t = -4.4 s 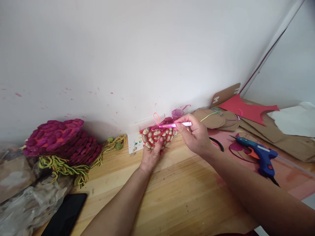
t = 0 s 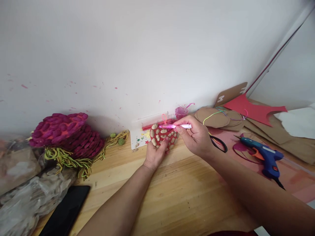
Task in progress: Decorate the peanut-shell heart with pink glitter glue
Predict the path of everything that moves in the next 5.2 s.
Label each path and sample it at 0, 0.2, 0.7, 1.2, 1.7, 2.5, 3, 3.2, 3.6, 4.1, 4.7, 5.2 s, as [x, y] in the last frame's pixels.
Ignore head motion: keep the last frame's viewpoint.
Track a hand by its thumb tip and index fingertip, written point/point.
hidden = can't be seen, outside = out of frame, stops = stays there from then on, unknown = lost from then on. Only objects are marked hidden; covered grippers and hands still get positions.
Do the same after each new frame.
pink and white glue brush pen: [176, 127] [177, 126] [175, 130] [173, 130] [173, 129] [175, 128] [176, 126] [176, 127] [193, 111] [183, 107] [180, 109] [180, 109]
left hand: [169, 136]/[168, 135] [168, 137]/[168, 137] [167, 138]/[168, 138] [167, 139]/[169, 137] [167, 139]/[168, 136] [167, 138]/[168, 136] [167, 138]/[168, 136] [166, 138]/[167, 135] [163, 133]/[163, 136] stops
right hand: [177, 127]/[176, 126] [177, 126]/[176, 126] [175, 130]/[174, 131] [174, 133]/[172, 133] [175, 130]/[174, 130] [175, 128]/[175, 128] [176, 126]/[176, 127] [175, 127]/[177, 127] [194, 108]/[193, 109] [182, 108]/[182, 108] [178, 108]/[179, 110] [181, 104]/[180, 107]

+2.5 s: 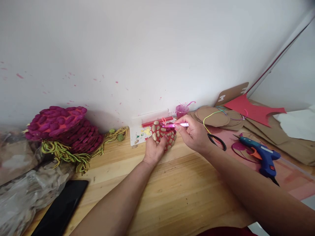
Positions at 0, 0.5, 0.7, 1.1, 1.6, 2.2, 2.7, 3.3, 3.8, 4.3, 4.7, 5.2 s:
pink and white glue brush pen: [176, 125] [177, 124] [177, 124] [195, 109] [184, 105] [180, 107] [182, 107] [171, 122] stops
left hand: [167, 136]/[168, 133] [167, 135]/[168, 133] [166, 135]/[167, 133] [163, 131]/[163, 133] [164, 131]/[164, 131] stops
right hand: [176, 125]/[176, 125] [178, 123]/[177, 124] [176, 124]/[177, 124] [195, 106]/[195, 106] [182, 106]/[183, 106] [179, 106]/[180, 108] [184, 101]/[182, 105] [174, 121]/[171, 119] stops

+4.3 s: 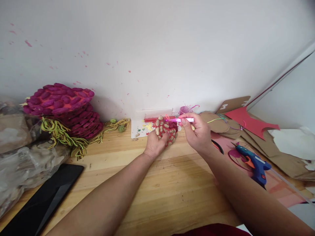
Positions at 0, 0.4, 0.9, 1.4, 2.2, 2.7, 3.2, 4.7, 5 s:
pink and white glue brush pen: [180, 120] [180, 120] [179, 121] [180, 121] [180, 121] [180, 120] [180, 120] [175, 125] [175, 125]
right hand: [183, 119]/[179, 118] [182, 119]/[179, 118] [182, 120]/[179, 119] [182, 119]/[179, 119] [182, 120]/[180, 119] [182, 120]/[179, 119] [182, 119]/[179, 118] [175, 127]/[171, 126] [175, 127]/[171, 127]

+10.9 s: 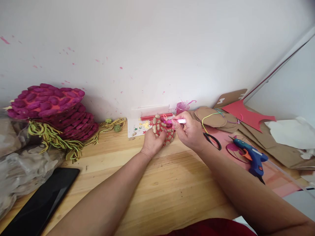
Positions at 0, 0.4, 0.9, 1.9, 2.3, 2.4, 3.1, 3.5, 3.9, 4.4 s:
pink and white glue brush pen: [175, 121] [176, 120] [177, 121] [177, 118] [179, 117] [180, 117] [179, 116] [178, 118] [182, 115] [185, 115]
right hand: [172, 121]/[174, 121] [174, 121]/[174, 120] [173, 120]/[176, 122] [176, 117]/[178, 118] [178, 115]/[179, 116] [178, 114]/[179, 116] [180, 115]/[179, 116] [177, 118]/[177, 118] [186, 110]/[184, 115] [189, 107]/[187, 113]

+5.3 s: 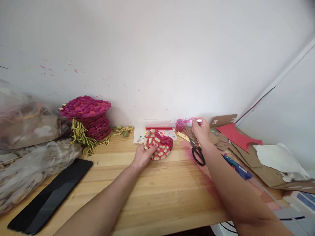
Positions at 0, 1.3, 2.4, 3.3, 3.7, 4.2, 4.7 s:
peanut-shell heart ornament: [158, 144] [159, 144] [163, 146] [164, 149] stops
pink and white glue brush pen: [192, 121] [184, 119] [186, 122] [178, 137] [179, 137] [178, 139] [177, 138]
left hand: [161, 145]/[156, 149] [161, 144]/[159, 147] [163, 146]/[163, 149] [165, 150]/[164, 152] stops
right hand: [191, 116]/[192, 120] [181, 119]/[183, 121] [187, 118]/[185, 120] [178, 138]/[176, 135] [180, 137]/[178, 135] [179, 139]/[176, 138] [179, 139]/[176, 138]

